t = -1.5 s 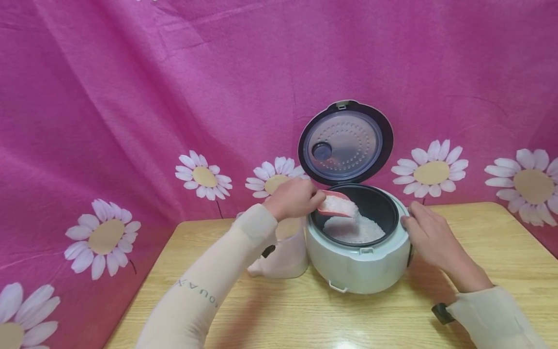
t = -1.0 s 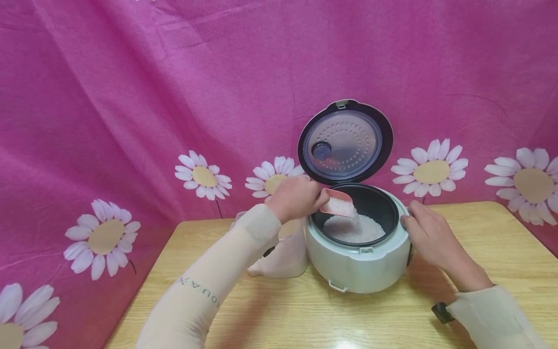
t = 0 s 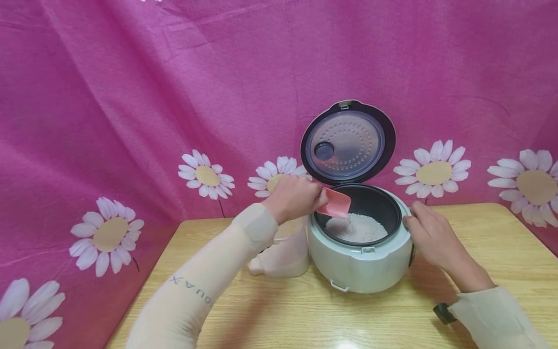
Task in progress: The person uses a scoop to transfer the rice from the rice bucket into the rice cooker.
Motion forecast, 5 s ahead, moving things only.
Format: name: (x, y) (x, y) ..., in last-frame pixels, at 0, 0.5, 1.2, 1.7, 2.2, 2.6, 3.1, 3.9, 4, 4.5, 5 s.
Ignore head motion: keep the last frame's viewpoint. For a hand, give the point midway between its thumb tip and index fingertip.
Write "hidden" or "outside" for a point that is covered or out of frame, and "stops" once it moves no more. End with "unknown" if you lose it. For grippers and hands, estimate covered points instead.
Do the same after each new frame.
pink plastic scoop: (334, 203) (330, 201) (312, 200) (294, 199) (276, 207) (270, 217) (267, 227) (267, 236) (265, 239) (263, 248) (263, 248)
left hand: (318, 195) (314, 194) (297, 193) (278, 193) (261, 201) (256, 210) (257, 220) (263, 227) (263, 228) (263, 232) (264, 233)

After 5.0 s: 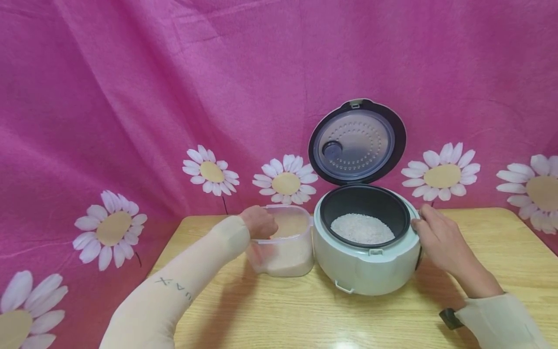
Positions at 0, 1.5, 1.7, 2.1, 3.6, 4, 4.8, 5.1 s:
left hand: (268, 232) (274, 234) (274, 234) (275, 235) (274, 235) (274, 235) (275, 237) (279, 237)

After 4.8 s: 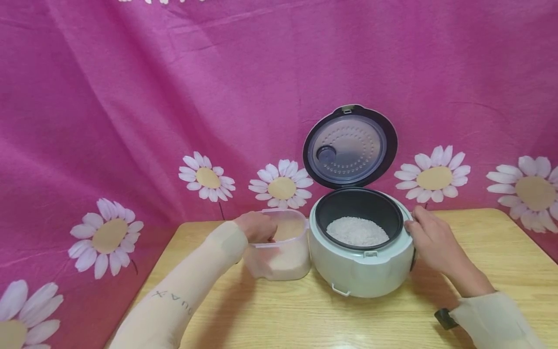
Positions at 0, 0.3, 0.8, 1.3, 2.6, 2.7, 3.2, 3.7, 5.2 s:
pink plastic scoop: (269, 250) (270, 248) (276, 243) (280, 241) (290, 239) stops
left hand: (272, 241) (275, 241) (281, 239) (283, 238) stops

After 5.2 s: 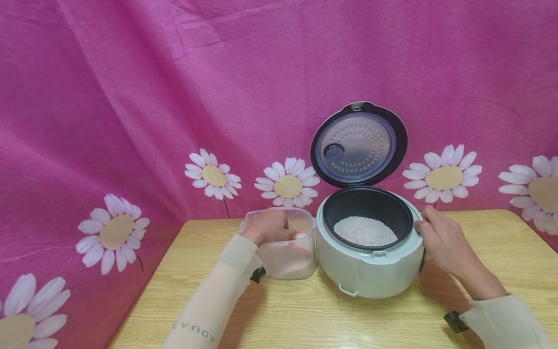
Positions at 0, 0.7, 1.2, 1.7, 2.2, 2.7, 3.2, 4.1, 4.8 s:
pink plastic scoop: (297, 238) (297, 238) (295, 232) (294, 229) (293, 224) (288, 220) (286, 216) (296, 204) (320, 197)
left hand: (291, 234) (290, 233) (284, 227) (281, 223) (279, 221) (278, 219) (276, 215) (279, 204) (303, 196)

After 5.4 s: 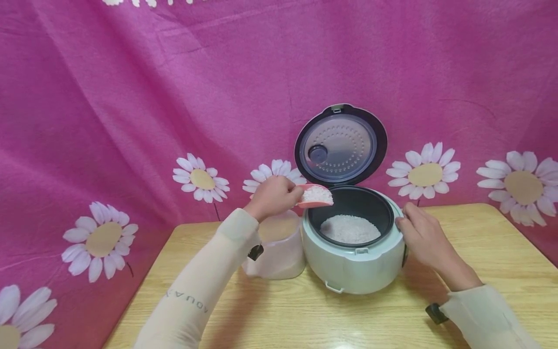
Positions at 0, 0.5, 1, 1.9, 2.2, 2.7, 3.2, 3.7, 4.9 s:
pink plastic scoop: (314, 196) (318, 197) (323, 195) (330, 197) (333, 196) (335, 195) (330, 193) (315, 192) (271, 211)
left hand: (298, 197) (301, 195) (306, 192) (316, 192) (319, 191) (320, 188) (315, 187) (298, 187) (257, 207)

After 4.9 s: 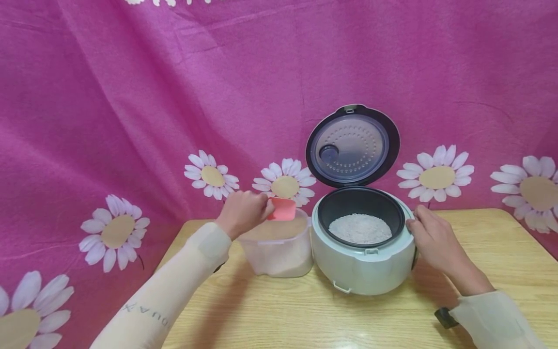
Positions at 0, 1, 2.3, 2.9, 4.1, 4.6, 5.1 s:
pink plastic scoop: (281, 209) (276, 230) (274, 248) stops
left hand: (267, 205) (267, 224) (274, 236) stops

